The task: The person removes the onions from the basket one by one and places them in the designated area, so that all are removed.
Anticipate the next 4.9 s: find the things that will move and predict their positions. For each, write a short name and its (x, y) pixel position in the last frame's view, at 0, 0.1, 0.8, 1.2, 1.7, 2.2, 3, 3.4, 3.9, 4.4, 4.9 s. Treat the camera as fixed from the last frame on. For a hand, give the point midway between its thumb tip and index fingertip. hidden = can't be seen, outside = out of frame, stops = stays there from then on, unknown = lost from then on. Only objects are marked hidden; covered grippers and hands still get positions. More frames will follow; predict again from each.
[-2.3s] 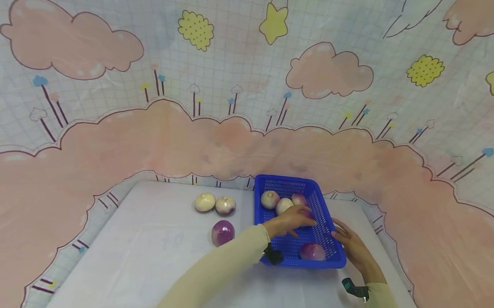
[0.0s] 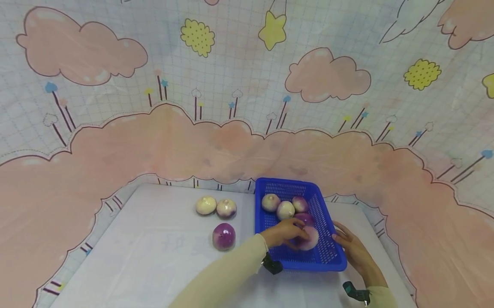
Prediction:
pale purple and white onion: (306, 238) (306, 233) (297, 219) (289, 216) (273, 211) (251, 205) (218, 211) (209, 221) (204, 226) stops
left hand: (302, 232) (301, 228) (291, 213) (284, 211) (269, 205) (244, 201) (211, 208) (202, 215) (199, 222) (196, 219) (192, 207)

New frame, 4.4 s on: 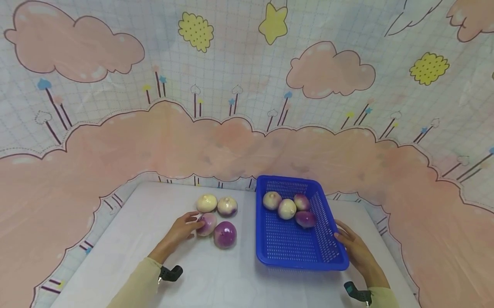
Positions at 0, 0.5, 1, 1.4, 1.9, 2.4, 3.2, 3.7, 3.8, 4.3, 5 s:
left hand: (197, 218) (192, 206) (209, 199) (229, 194) (260, 193) (282, 193) (298, 202) (302, 209) (302, 211) (303, 217) (305, 225)

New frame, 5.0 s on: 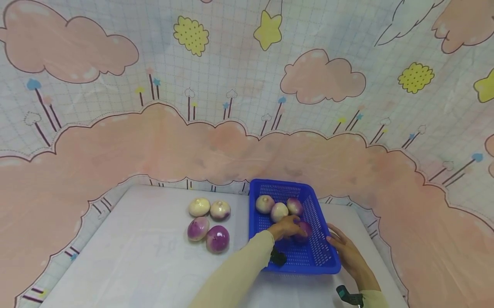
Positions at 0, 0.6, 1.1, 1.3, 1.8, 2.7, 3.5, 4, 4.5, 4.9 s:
deep purple onion with white base: (302, 231) (304, 234) (304, 232) (304, 230) (304, 224) (291, 218) (270, 211) (248, 207) (225, 203) (207, 204)
left hand: (298, 228) (302, 233) (299, 230) (299, 226) (299, 221) (285, 215) (264, 209) (240, 206) (217, 203) (198, 203)

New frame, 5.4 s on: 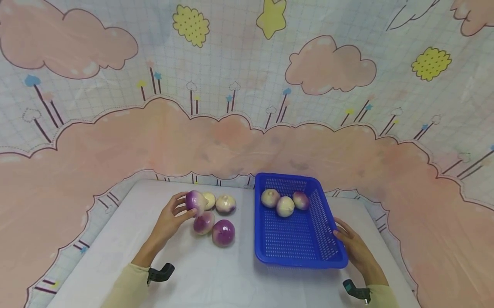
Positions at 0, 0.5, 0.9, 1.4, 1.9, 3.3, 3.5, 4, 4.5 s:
deep purple onion with white base: (195, 203) (187, 207) (188, 211) stops
left hand: (187, 201) (179, 206) (180, 208) (183, 210) (179, 203) (243, 182) (253, 182) (273, 184) (279, 184)

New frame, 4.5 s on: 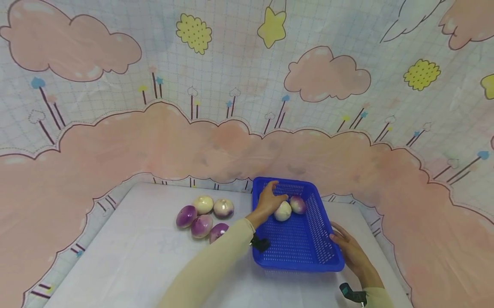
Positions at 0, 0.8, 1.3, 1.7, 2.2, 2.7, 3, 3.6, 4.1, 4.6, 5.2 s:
creamy white onion: (283, 211) (283, 211) (286, 215) (287, 217) (291, 220) (292, 221) (290, 222) (288, 212) (289, 204) (287, 200) (276, 201)
left hand: (277, 188) (280, 200) (282, 209) (283, 213) (282, 215) (283, 218) (285, 218) (283, 209) (283, 202) (280, 198) (269, 198)

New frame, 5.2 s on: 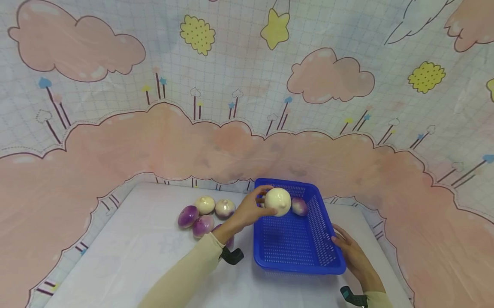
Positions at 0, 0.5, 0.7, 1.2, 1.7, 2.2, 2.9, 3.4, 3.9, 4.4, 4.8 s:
creamy white onion: (278, 202) (259, 203) (250, 204) (233, 206) (215, 212) (194, 218) (178, 230) (181, 232) stops
left hand: (270, 199) (252, 201) (243, 202) (225, 205) (207, 209) (186, 216) (170, 227) (172, 228) (169, 226) (168, 216) (180, 208)

